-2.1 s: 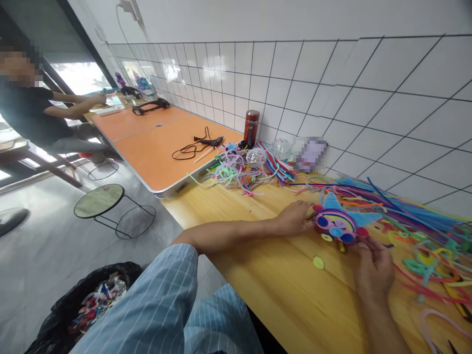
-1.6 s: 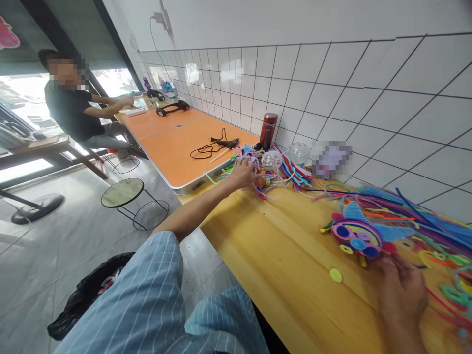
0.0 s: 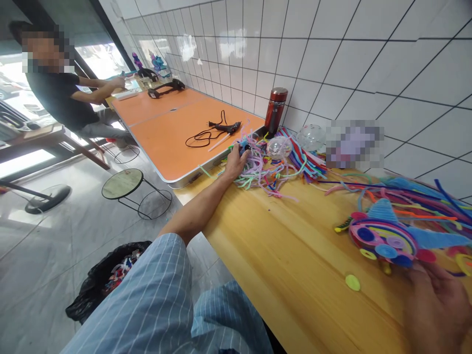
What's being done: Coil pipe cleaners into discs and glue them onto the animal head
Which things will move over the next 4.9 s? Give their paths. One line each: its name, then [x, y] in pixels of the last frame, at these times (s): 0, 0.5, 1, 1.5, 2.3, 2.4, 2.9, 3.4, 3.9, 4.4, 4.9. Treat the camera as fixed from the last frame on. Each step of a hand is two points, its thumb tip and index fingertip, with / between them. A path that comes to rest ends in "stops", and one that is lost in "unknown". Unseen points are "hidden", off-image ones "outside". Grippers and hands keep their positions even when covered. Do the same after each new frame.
clear plastic ball: [280, 148] [280, 148] [280, 148] [280, 148] [280, 148] [280, 148] [279, 142] [279, 120] [298, 147] [283, 152] [283, 152]
left hand: [246, 152]/[245, 148] [256, 160]/[252, 153] [264, 175]/[266, 160] [251, 166]/[256, 157] [262, 160]/[264, 142] [269, 157]/[271, 137] [279, 154]/[277, 129] [286, 132]/[273, 109] [295, 160]/[296, 135] [277, 136]/[277, 141] [278, 150]/[275, 146]

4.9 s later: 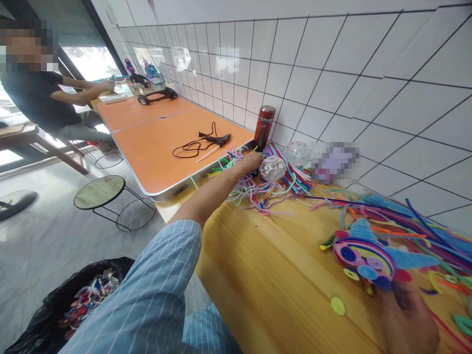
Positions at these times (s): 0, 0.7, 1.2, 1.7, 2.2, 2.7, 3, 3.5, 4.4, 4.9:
light pink coiled disc: hidden hidden hidden hidden outside [369, 310] [360, 300] [323, 306] [307, 297] [314, 290]
magenta coiled disc: hidden hidden hidden hidden [331, 310] [324, 289] [322, 281] [317, 287] [307, 297] [307, 297]
purple tassel: hidden hidden [250, 132] [279, 195] [306, 327] [321, 319] [322, 317] [287, 251] [280, 252] [277, 253]
left hand: [266, 164]/[264, 159] [262, 154]/[258, 150] [257, 122]/[258, 128] [290, 184]/[284, 185] outside [339, 307]/[335, 305] [310, 265]/[307, 267] [320, 335]/[326, 299] [306, 310]/[312, 306] [307, 304]/[315, 301]
right hand: [375, 273]/[383, 282] [373, 273]/[381, 282] [377, 279]/[388, 280] [399, 347]/[360, 309] [348, 328]/[329, 306] [345, 290]/[335, 277] [341, 284]/[328, 273] [314, 295]/[305, 297] [330, 322]/[321, 326] [322, 309]/[318, 314]

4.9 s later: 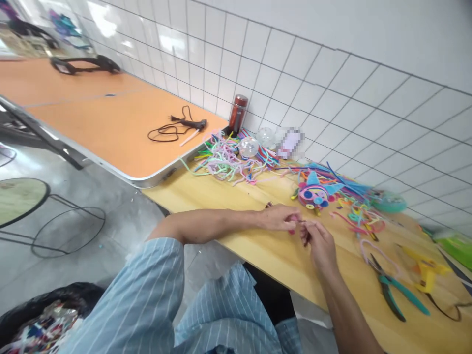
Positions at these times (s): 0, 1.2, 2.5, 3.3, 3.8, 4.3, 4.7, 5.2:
light pink coiled disc: [296, 217] [287, 217] [288, 224] [317, 237] stops
purple tassel: [268, 206] [288, 242] [277, 207] stops
yellow glue gun: [428, 272] [428, 272] [352, 242] [351, 248] [350, 252] [348, 250] [349, 253] [350, 249]
left hand: [294, 227]/[297, 224] [290, 222]/[283, 220] [286, 225]/[286, 224] [314, 238]/[312, 240] [315, 235]/[312, 238] [314, 235]/[314, 237] stops
right hand: [305, 219]/[301, 227] [414, 288]/[419, 288] [345, 247]/[344, 248] unknown

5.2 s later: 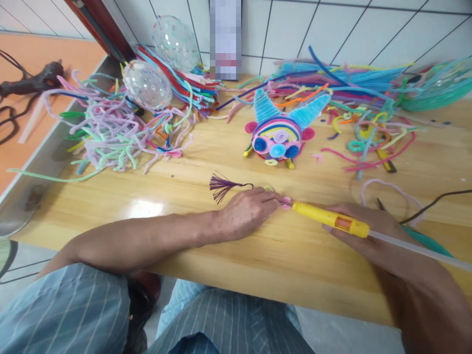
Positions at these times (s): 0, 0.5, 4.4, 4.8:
right hand: [326, 223]/[322, 221] [325, 227]/[319, 222] [330, 229]/[323, 228] [330, 228]/[325, 231]

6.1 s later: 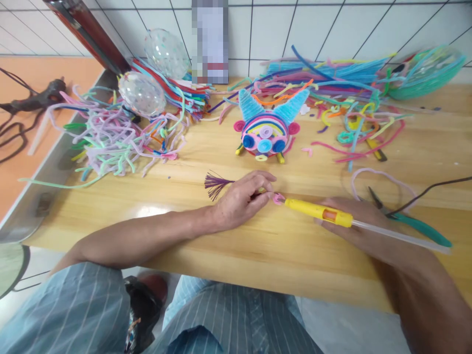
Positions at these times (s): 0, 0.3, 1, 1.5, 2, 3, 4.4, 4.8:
light pink coiled disc: [278, 199] [281, 198] [300, 186] [289, 215] stops
magenta coiled disc: hidden hidden [251, 193] [251, 193] [251, 193] [284, 199] stops
purple tassel: [215, 184] [209, 177] [171, 151] stops
purple tassel: hidden hidden hidden [217, 184] [242, 186] [274, 200] stops
yellow glue gun: [321, 211] [326, 209] [356, 196] [361, 197] [353, 196] [340, 199] [325, 206] [325, 206]
left hand: [271, 193]/[271, 196] [260, 182]/[260, 186] [246, 185]/[248, 182] [286, 203]/[284, 190] [240, 188]/[244, 183] [275, 201]/[280, 202] [276, 204]/[271, 202] [278, 210]/[268, 205]
right hand: [317, 219]/[319, 221] [323, 217]/[327, 221] [348, 205]/[353, 209] [350, 207]/[353, 216] [342, 205]/[348, 211] [335, 208]/[348, 217] [323, 212]/[328, 218] [322, 212]/[329, 219]

